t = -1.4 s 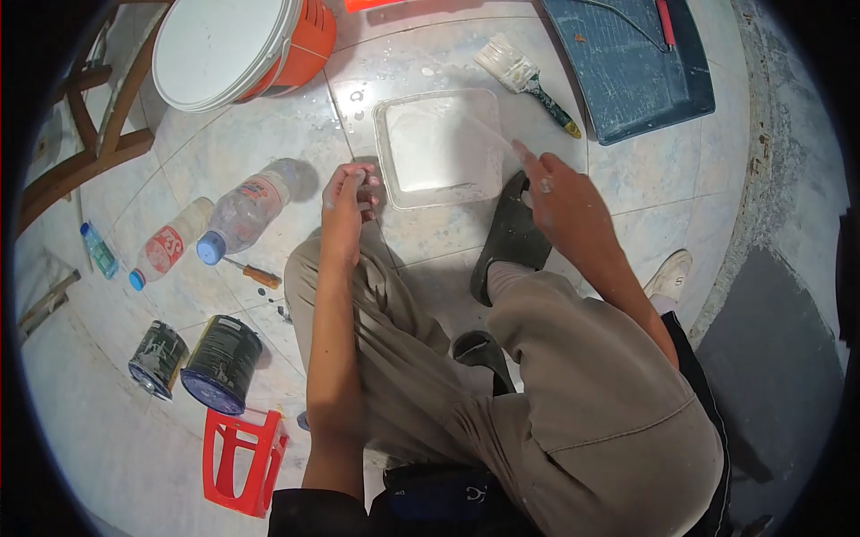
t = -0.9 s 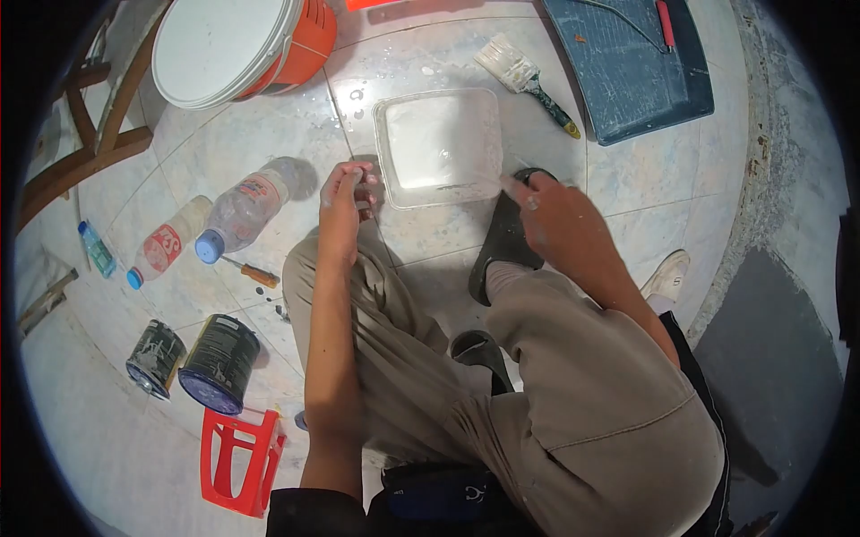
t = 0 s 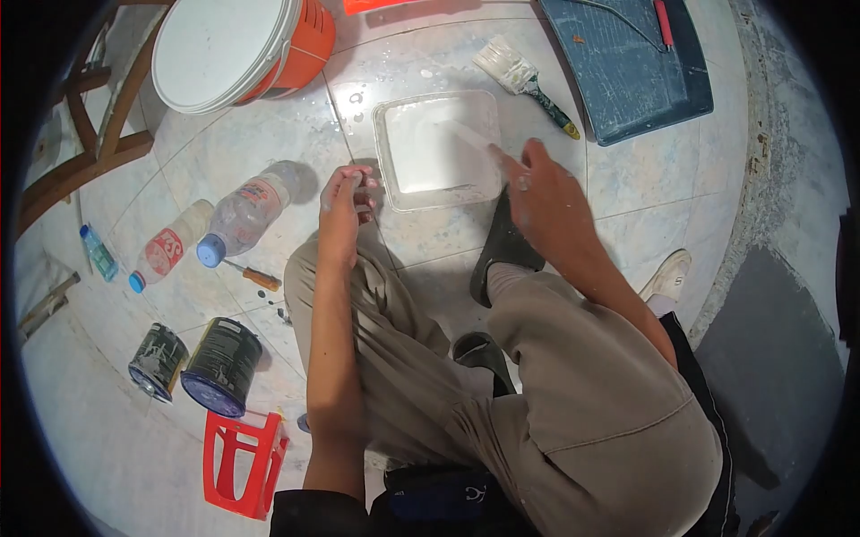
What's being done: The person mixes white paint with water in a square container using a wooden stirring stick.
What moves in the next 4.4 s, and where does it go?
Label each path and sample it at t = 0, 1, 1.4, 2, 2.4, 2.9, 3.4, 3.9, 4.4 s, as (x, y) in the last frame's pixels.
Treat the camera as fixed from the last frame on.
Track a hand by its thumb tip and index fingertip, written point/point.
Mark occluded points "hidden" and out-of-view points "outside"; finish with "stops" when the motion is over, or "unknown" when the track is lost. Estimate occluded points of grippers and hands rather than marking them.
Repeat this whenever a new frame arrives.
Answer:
flat pale stirring stick: (480, 142) (477, 175) (484, 163) (469, 151) (439, 147) (338, 167) (341, 169) (335, 173) (325, 174)
clear square plastic container: (438, 150) (438, 150) (436, 148) (420, 137) (414, 135) stops
paintbrush with green and yellow handle: (525, 85) (525, 85) (525, 85) (525, 85) (525, 85) (528, 86) (458, 138) stops
left hand: (356, 174)/(371, 173) (393, 180)/(380, 152) (388, 178)/(372, 149) (370, 175)/(355, 148) (404, 169)/(374, 124) (342, 159)/(341, 139) (348, 161)/(348, 142) (340, 163)/(341, 144) (329, 165)/(328, 146)
right hand: (516, 184)/(500, 153) (529, 197)/(517, 159) (515, 178)/(500, 140) (504, 164)/(491, 129) (467, 175)/(459, 136) (548, 124)/(553, 104) (496, 177)/(477, 142) (504, 167)/(491, 140) (484, 136)/(489, 133)

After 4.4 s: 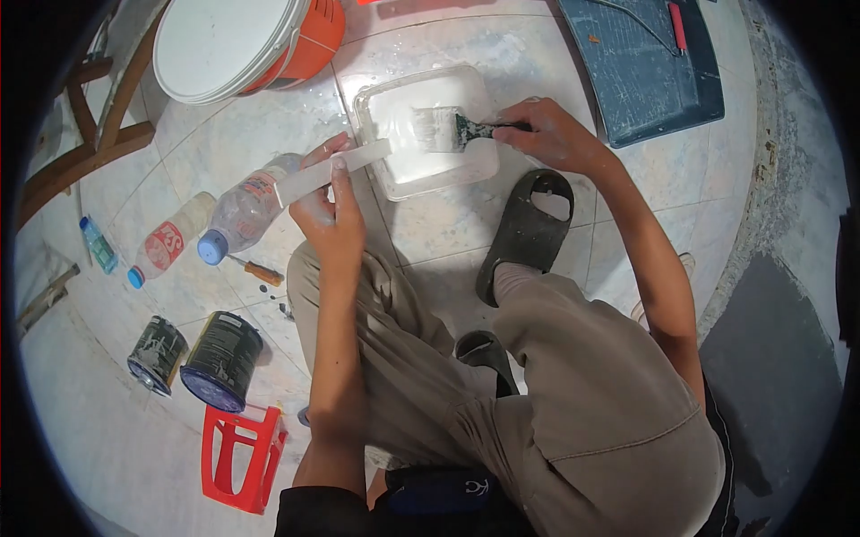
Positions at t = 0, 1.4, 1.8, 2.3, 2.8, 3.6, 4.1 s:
paintbrush with green and yellow handle: (470, 130) (473, 136) (473, 147) (471, 161) (461, 166) (471, 163) (490, 107)
left hand: (338, 160)/(337, 140) (351, 162)/(354, 145) (344, 160)/(345, 141) (348, 159)/(351, 140) (347, 160)/(349, 141) (343, 160)/(336, 137) (356, 154)/(351, 132)
right hand: (498, 134)/(503, 131) (500, 171)/(483, 134) (506, 181)/(482, 141) (505, 187)/(477, 151) (490, 196)/(477, 163) (508, 190)/(492, 161) (515, 117)/(516, 111)

